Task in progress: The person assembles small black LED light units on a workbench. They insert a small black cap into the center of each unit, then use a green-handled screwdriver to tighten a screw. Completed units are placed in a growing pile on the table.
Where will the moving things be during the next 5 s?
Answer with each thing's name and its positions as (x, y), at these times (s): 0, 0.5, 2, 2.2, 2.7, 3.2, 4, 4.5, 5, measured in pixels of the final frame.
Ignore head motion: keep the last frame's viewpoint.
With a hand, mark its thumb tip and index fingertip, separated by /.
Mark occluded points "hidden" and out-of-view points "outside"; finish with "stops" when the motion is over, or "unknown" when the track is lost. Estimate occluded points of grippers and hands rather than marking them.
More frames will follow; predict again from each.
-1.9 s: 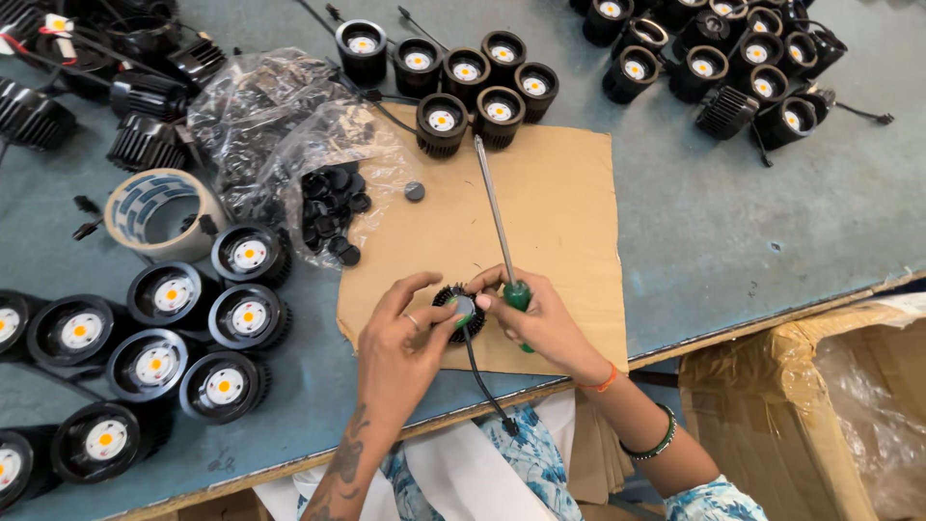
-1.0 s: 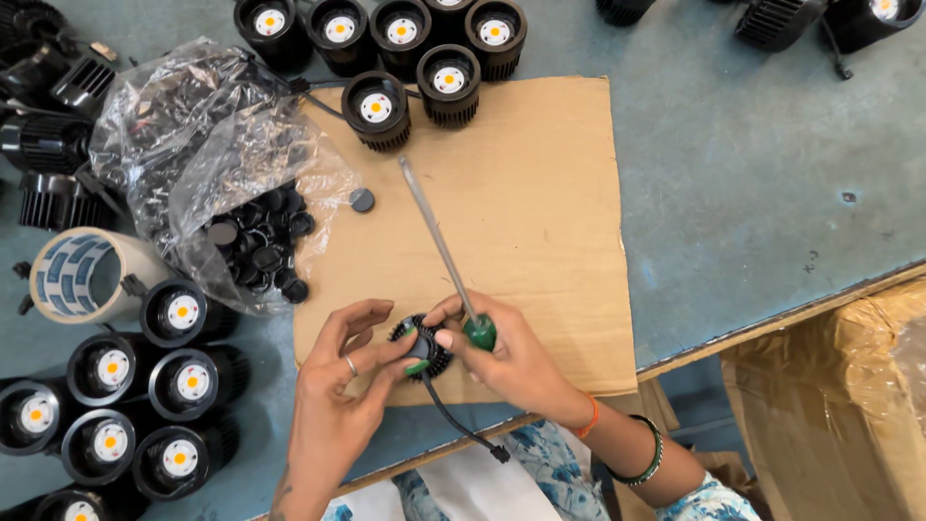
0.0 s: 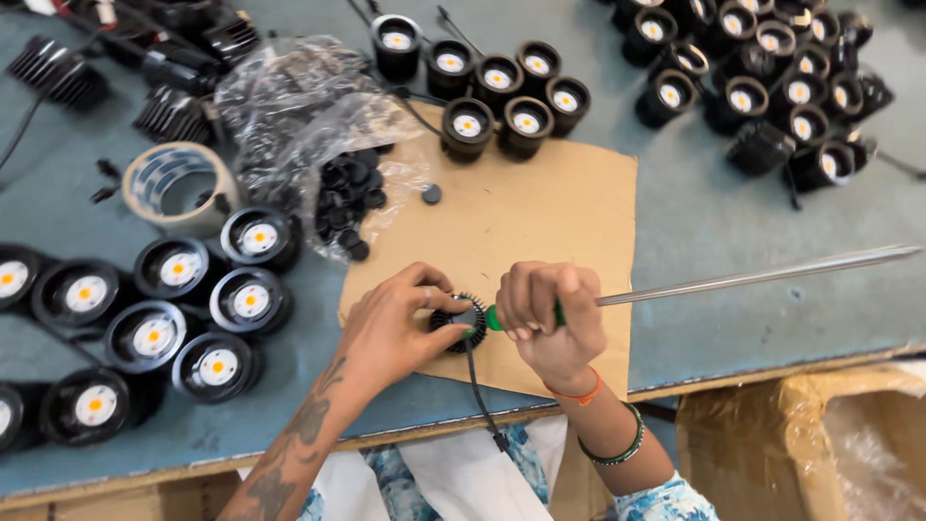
green-handled screwdriver: (637, 295) (572, 293) (590, 268) (592, 271) (592, 290) (643, 294) (588, 309) (543, 259) (506, 307)
small round black cap: (462, 314) (467, 315) hidden hidden hidden (479, 323) (449, 305) (430, 294) (411, 308)
left hand: (461, 334)/(465, 309) (466, 328)/(471, 302) (484, 330)/(484, 302) (485, 328)/(485, 300) (483, 334)/(485, 308) (480, 340)/(484, 309) (476, 340)/(476, 316) (430, 309)/(427, 286) (413, 323)/(403, 299)
right hand: (573, 275)/(552, 330) (520, 277)/(525, 322) (528, 265)/(531, 309) (543, 266)/(538, 305) (540, 285)/(544, 318) (583, 297)/(585, 326) (508, 301)/(526, 340) (548, 263)/(575, 276) (450, 374)/(432, 314)

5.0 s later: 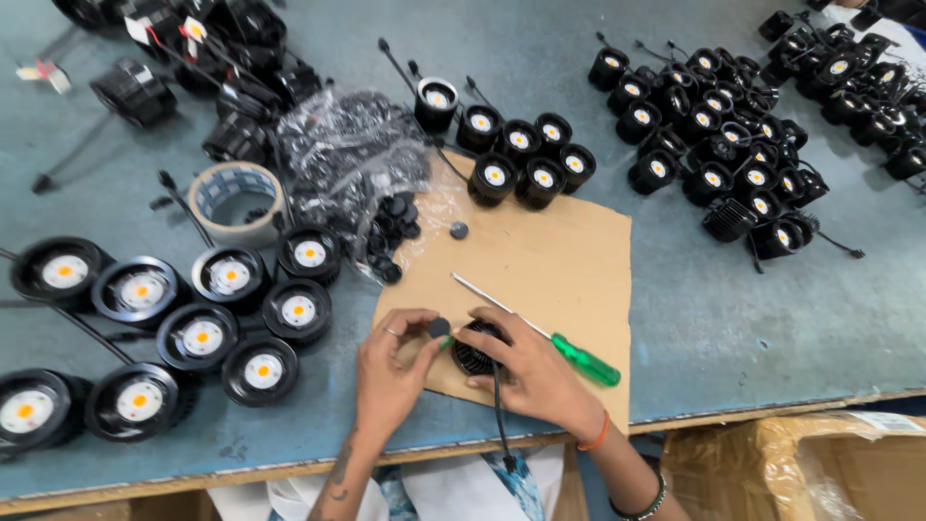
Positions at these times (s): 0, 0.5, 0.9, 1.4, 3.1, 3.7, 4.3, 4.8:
black LED light unit with cable: (479, 347) (594, 248) (704, 297) (762, 352) hidden (771, 356) stops
small round black cap: (438, 327) (442, 333) (434, 347) (435, 349) (446, 324) (425, 327) hidden hidden
left hand: (439, 341)/(432, 318) (441, 346)/(437, 323) (432, 357)/(429, 333) (435, 359)/(435, 335) (447, 340)/(445, 316) (425, 339)/(419, 312) (425, 353)/(428, 329) (473, 398)/(456, 314)
right hand: (472, 390)/(461, 332) (622, 243)/(592, 236) (738, 292)/(718, 289) (789, 331)/(796, 346) (556, 245)/(576, 216) (497, 384)/(477, 307) (522, 351)/(516, 333) (503, 327)/(499, 324)

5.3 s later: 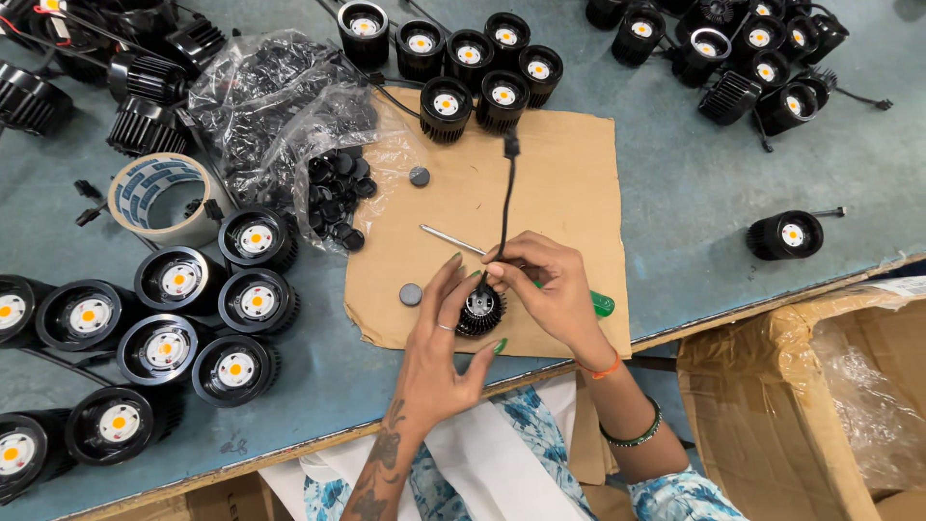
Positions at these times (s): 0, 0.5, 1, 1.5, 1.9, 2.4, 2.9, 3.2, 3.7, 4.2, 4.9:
small round black cap: (411, 294) (411, 294) (411, 294) (411, 294) (411, 294) (411, 294) (462, 253) (489, 230) (522, 228) (519, 229) (501, 259)
black LED light unit with cable: (476, 308) (482, 303) (482, 303) (480, 303) (480, 306) (481, 295) (482, 301) (482, 290) stops
left hand: (491, 345)/(472, 278) (479, 335)/(468, 279) (481, 333)/(488, 300) (478, 335)/(489, 314) (485, 342)/(492, 329) (489, 324)/(487, 312) (488, 329)/(494, 308) (486, 328)/(493, 304) (473, 331)/(489, 303) (483, 325)/(491, 302) (493, 323)/(496, 306)
right hand: (495, 267)/(489, 258) (492, 348)/(492, 337) (527, 350)/(505, 333) (488, 292)/(483, 279) (493, 306)/(488, 282) (470, 261)/(462, 254) (415, 290)/(406, 286) (496, 219)/(482, 218) (532, 239)/(519, 224) (528, 245)/(513, 230) (511, 291)/(483, 282)

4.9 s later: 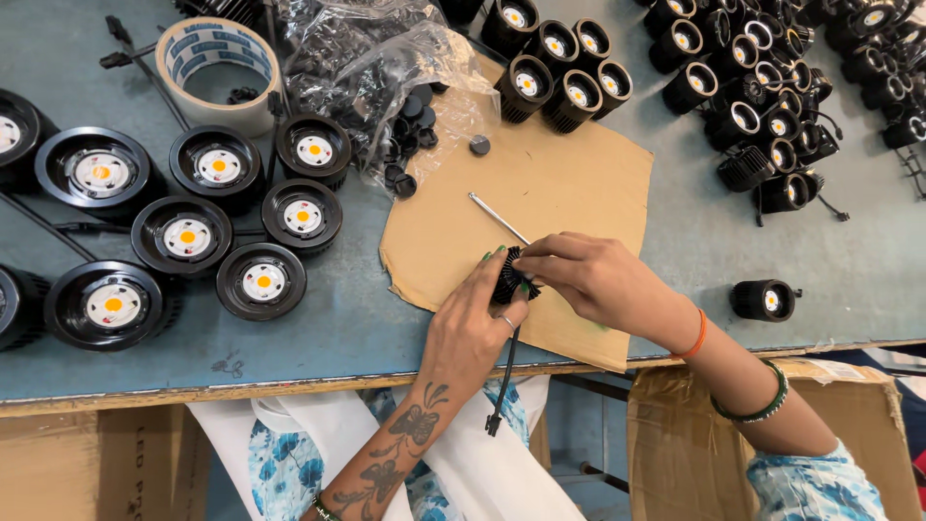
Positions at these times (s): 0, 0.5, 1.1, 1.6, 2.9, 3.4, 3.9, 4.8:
green-handled screwdriver: (540, 252) (540, 252) (540, 252) (540, 252) (554, 261) (700, 282) (628, 267) (610, 280)
small round black cap: (540, 251) (526, 269) (525, 270) (525, 264) (507, 278) (504, 276) (502, 277) (479, 277)
black LED light unit with cable: (514, 276) (516, 276) (516, 276) (513, 277) (500, 280) (497, 280) (496, 279) (473, 279)
left hand: (512, 309)/(521, 294) (513, 308)/(520, 300) (513, 306)/(520, 298) (497, 309)/(513, 264) (497, 287)/(502, 266) (496, 286)/(503, 260) (496, 288)/(501, 261) (477, 285)/(478, 264)
right hand: (543, 283)/(520, 266) (551, 281)/(527, 261) (545, 284)/(523, 262) (540, 278)/(530, 237) (571, 286)/(576, 265) (698, 271)/(660, 294) (616, 256)/(588, 278) (596, 262)/(575, 291)

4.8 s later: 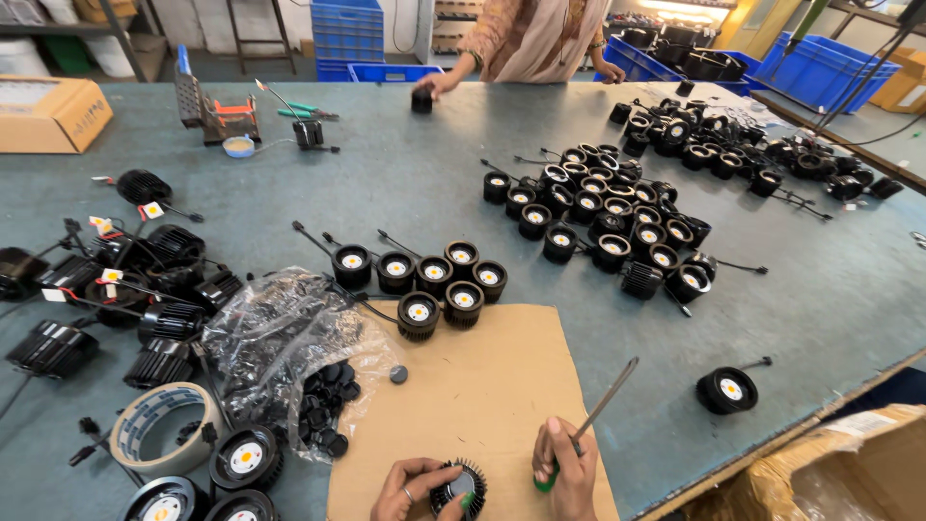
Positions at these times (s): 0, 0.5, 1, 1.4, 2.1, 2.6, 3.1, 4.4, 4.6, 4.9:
green-handled screwdriver: (582, 431) (582, 434) (607, 436) (619, 439) (586, 418) (743, 372) (636, 258) (585, 346) (620, 420) (552, 440)
black LED light unit with cable: (726, 391) (726, 391) (726, 391) (726, 391) (726, 391) (724, 392) (657, 271) (427, 206) stops
left hand: (463, 494)/(456, 471) (457, 505)/(452, 476) (467, 498)/(465, 468) (471, 495)/(467, 472) (472, 496)/(466, 469) (450, 512)/(443, 481) (455, 511)/(449, 479) (464, 510)/(458, 481) (466, 504)/(462, 471) (466, 500)/(461, 473)
right hand: (556, 422)/(553, 459) (561, 425)/(552, 463) (561, 431)/(546, 471) (557, 429)/(555, 474) (535, 414)/(540, 455) (712, 389)/(755, 371) (637, 286)/(669, 250) (568, 338)/(564, 391) (591, 402)/(572, 459) (503, 435)/(510, 478)

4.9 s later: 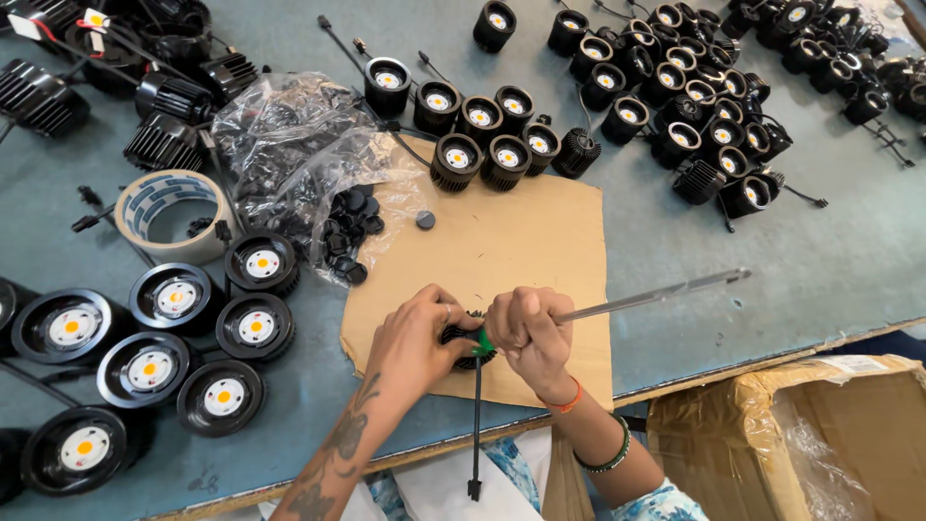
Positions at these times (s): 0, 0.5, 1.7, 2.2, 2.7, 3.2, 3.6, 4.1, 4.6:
green-handled screwdriver: (582, 313) (573, 306) (603, 253) (671, 280) (597, 277) (609, 284) stops
black LED light unit with cable: (466, 342) (472, 339) (472, 336) (472, 337) (436, 319) (443, 321) (500, 260) (485, 196) (483, 192)
left hand: (474, 347)/(474, 324) (478, 346)/(476, 323) (481, 377)/(443, 280) (475, 370)/(459, 291) (440, 331)/(416, 293) (423, 325)/(419, 308) (451, 308)/(443, 285) (455, 322)/(453, 314) (454, 323)/(451, 317)
right hand: (532, 297)/(525, 337) (519, 292)/(523, 331) (561, 247)/(555, 286) (642, 265)/(632, 302) (596, 279)/(619, 287) (516, 339)/(547, 271) (494, 293)/(504, 232) (473, 223)/(502, 159) (548, 140)/(592, 104)

